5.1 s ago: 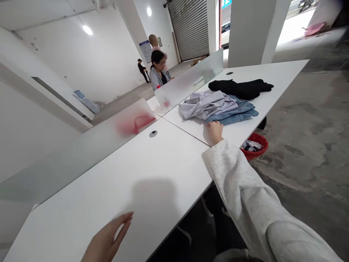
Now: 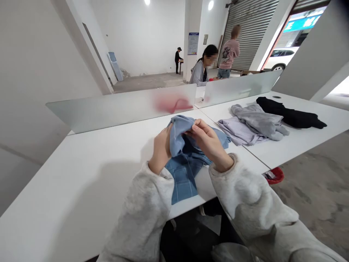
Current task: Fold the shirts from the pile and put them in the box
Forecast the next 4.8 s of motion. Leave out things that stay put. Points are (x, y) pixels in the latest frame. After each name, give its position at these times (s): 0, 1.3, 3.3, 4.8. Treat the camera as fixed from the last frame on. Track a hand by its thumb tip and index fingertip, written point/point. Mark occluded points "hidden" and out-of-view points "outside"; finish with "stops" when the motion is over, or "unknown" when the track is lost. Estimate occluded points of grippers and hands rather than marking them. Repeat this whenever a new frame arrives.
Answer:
blue checked shirt: (188, 154) (163, 149) (173, 155) (163, 163)
right hand: (193, 126)/(193, 131) (193, 114)/(193, 99) (213, 187)/(207, 179) (236, 186)/(240, 190)

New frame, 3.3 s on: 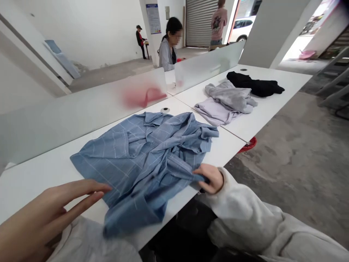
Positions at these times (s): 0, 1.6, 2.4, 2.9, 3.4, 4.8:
blue checked shirt: (150, 160) (143, 169) (135, 187) (83, 110) (155, 170) (146, 160)
left hand: (95, 194)/(103, 189) (85, 158)/(81, 150) (48, 173)/(82, 140) unknown
right hand: (198, 181)/(191, 174) (219, 171)/(224, 173) (179, 145)/(173, 126) unknown

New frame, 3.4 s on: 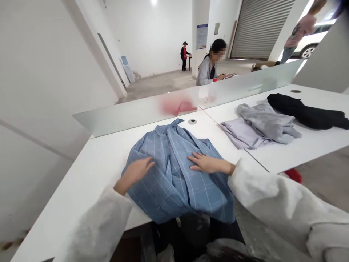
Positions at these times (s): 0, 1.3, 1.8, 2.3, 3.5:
blue checked shirt: (173, 169) (169, 159) (174, 163) (173, 166) (173, 158)
left hand: (153, 162)/(152, 158) (173, 169)/(176, 161) (173, 170)/(173, 172) (172, 169)/(171, 174) (48, 226)/(56, 216)

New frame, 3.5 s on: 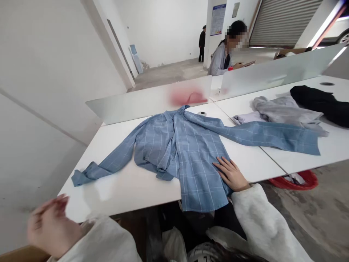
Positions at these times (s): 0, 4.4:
blue checked shirt: (180, 149) (175, 163)
right hand: (218, 171)/(213, 164) (178, 152)/(172, 147)

